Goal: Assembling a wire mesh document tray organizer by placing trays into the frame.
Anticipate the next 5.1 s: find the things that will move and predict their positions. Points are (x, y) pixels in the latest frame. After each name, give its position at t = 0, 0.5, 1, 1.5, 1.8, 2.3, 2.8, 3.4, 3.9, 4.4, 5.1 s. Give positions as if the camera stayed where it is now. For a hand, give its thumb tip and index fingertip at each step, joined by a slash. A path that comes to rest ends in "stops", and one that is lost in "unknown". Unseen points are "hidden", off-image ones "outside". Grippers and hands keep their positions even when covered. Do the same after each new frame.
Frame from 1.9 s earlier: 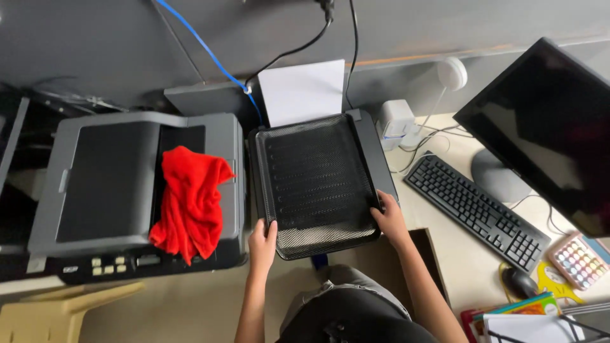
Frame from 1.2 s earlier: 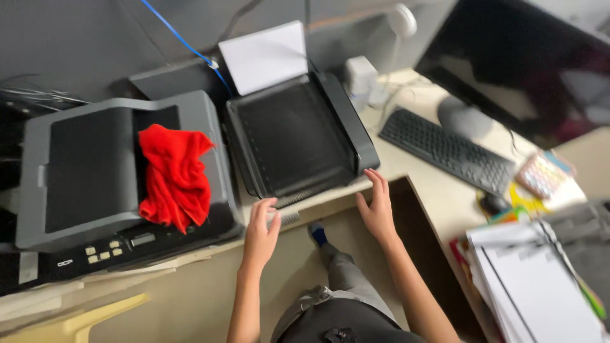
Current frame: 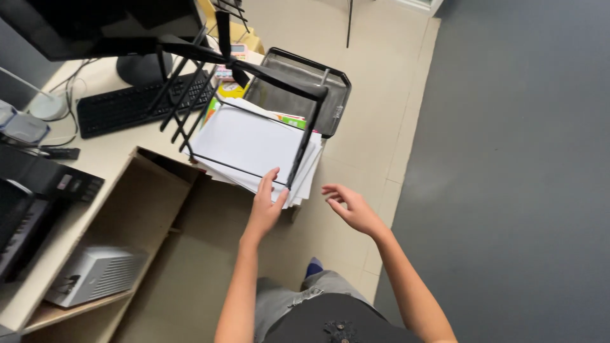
black metal organizer frame with tied ribbon: (246, 114) (246, 114) (245, 112) (233, 107) (243, 85) (288, 64) (287, 72) stops
left hand: (286, 190)/(276, 169) (227, 167)/(214, 156) (185, 146)/(176, 134) (182, 136)/(175, 124) (185, 114)/(176, 100) (234, 77)/(229, 70) (244, 77)/(238, 70) (277, 104)/(268, 100) (288, 134)/(285, 130) (188, 218)/(185, 211) (73, 301)/(73, 292)
right hand: (330, 201)/(324, 188) (305, 159)/(306, 144) (300, 160)/(297, 150) (299, 151)/(293, 135) (306, 113)/(306, 112) (338, 89)/(338, 86) (336, 96)/(333, 87) (340, 104)/(336, 87) (323, 151)/(310, 136) (207, 207)/(190, 198) (97, 246)/(82, 243)

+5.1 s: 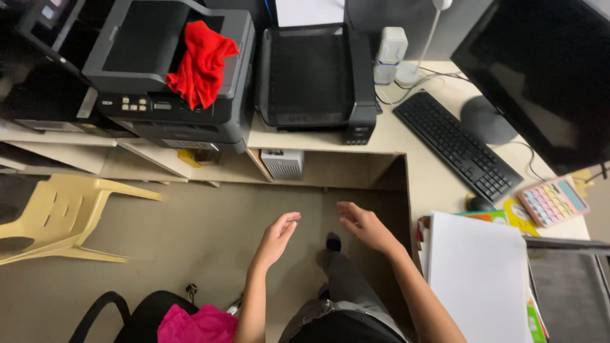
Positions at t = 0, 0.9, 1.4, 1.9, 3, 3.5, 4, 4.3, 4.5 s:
black wire mesh tray: (305, 76) (294, 85) (330, 83) (433, 182) outside outside outside outside outside
left hand: (294, 224)/(298, 215) (256, 115)/(242, 112) (274, 105)/(276, 101) (368, 159)/(371, 154) (491, 271)/(494, 270) (495, 272)/(499, 270) (516, 275)/(517, 273) (538, 274)/(537, 271) (550, 275)/(558, 269)
right hand: (342, 221)/(339, 205) (339, 107)/(346, 90) (384, 111)/(388, 98) (450, 251)/(457, 251) outside outside outside outside outside

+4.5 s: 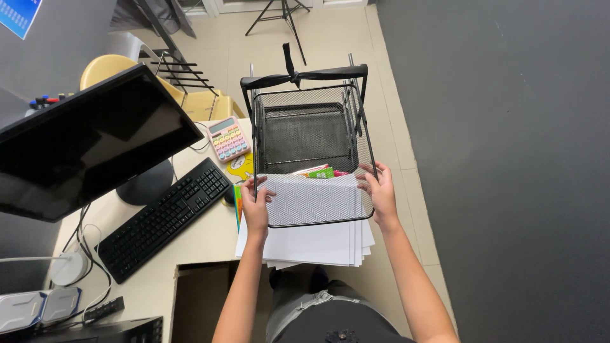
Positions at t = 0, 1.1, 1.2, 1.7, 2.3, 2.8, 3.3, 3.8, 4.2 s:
black wire mesh tray: (311, 156) (312, 154) (312, 155) (312, 159) (318, 173) (315, 170) (312, 161) (319, 154) (313, 165)
black metal organizer frame with tied ribbon: (305, 116) (305, 119) (306, 119) (305, 122) (309, 128) (313, 124) (313, 121) (318, 114) (313, 127)
left hand: (263, 187)/(258, 179) (264, 145)/(253, 132) (264, 144)/(254, 133) (262, 149)/(250, 128) (279, 158)/(266, 137) (381, 191)/(369, 157) (371, 175)/(358, 148) (351, 155)/(343, 139) (247, 140)/(241, 130)
right hand: (368, 173)/(372, 161) (357, 132)/(361, 114) (356, 132)/(362, 114) (356, 133)/(366, 115) (375, 127)/(370, 123) (365, 108)/(358, 109) (359, 110)/(357, 98) (361, 122)/(369, 100) (297, 217)/(286, 178)

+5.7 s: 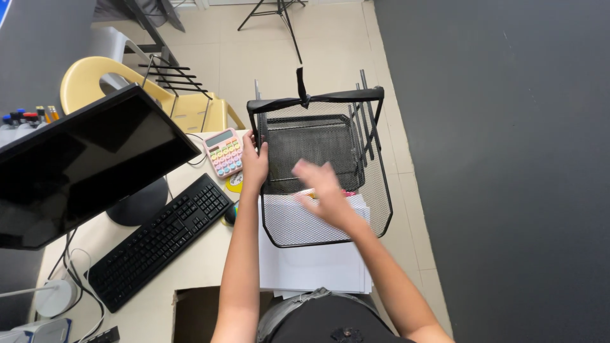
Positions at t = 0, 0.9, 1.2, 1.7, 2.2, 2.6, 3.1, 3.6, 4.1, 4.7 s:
left hand: (265, 142)/(253, 130) (266, 140)/(251, 127) (266, 140)/(251, 127) (266, 145)/(252, 127) (271, 153)/(249, 126) (271, 153)/(251, 128) (270, 150)/(253, 133) (270, 156)/(252, 132) (270, 152)/(252, 134) (274, 165)/(251, 137)
right hand: (298, 199)/(296, 170) (367, 132)/(377, 113) (369, 134)/(380, 112) (363, 138)/(375, 120) (364, 135)/(376, 124) (364, 136)/(374, 123) (364, 136)/(377, 128) (365, 143)/(376, 121) (365, 140)/(376, 130) (366, 158)/(377, 128)

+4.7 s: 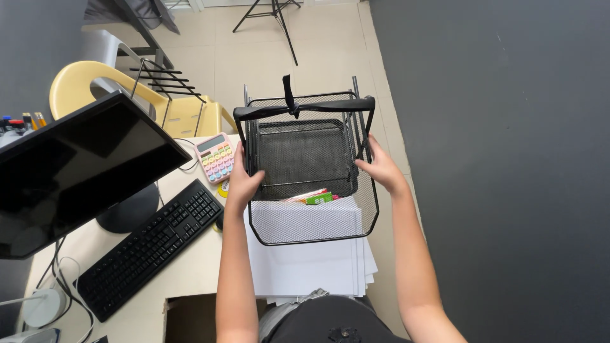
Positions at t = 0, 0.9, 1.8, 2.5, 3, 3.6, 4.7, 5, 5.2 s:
black wire mesh tray: (309, 166) (308, 162) (310, 164) (309, 155) (308, 157) (308, 155) (302, 149) stops
right hand: (356, 163)/(368, 132) (354, 155)/(368, 133) (363, 174)/(363, 138) (360, 163)/(363, 137) (356, 169)/(363, 138) (356, 163)/(366, 144) (358, 158)/(364, 140) (356, 158)/(364, 139) (354, 166)/(363, 141)

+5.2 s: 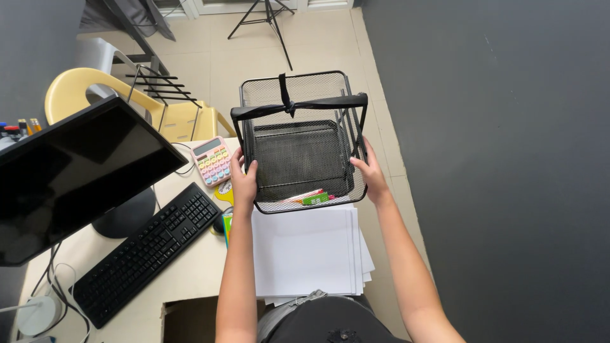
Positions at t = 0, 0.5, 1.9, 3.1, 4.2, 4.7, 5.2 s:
black metal organizer frame with tied ribbon: (300, 143) (299, 140) (305, 145) (298, 155) (272, 163) stops
left hand: (255, 161)/(242, 147) (257, 159)/(243, 148) (259, 232)/(260, 224) (254, 182)/(253, 184) (223, 269)/(216, 256) outside outside
right hand: (352, 160)/(359, 136) (350, 151)/(361, 129) (368, 212)/(368, 199) (344, 173)/(345, 173) (284, 254)/(278, 237) outside/(165, 340) outside

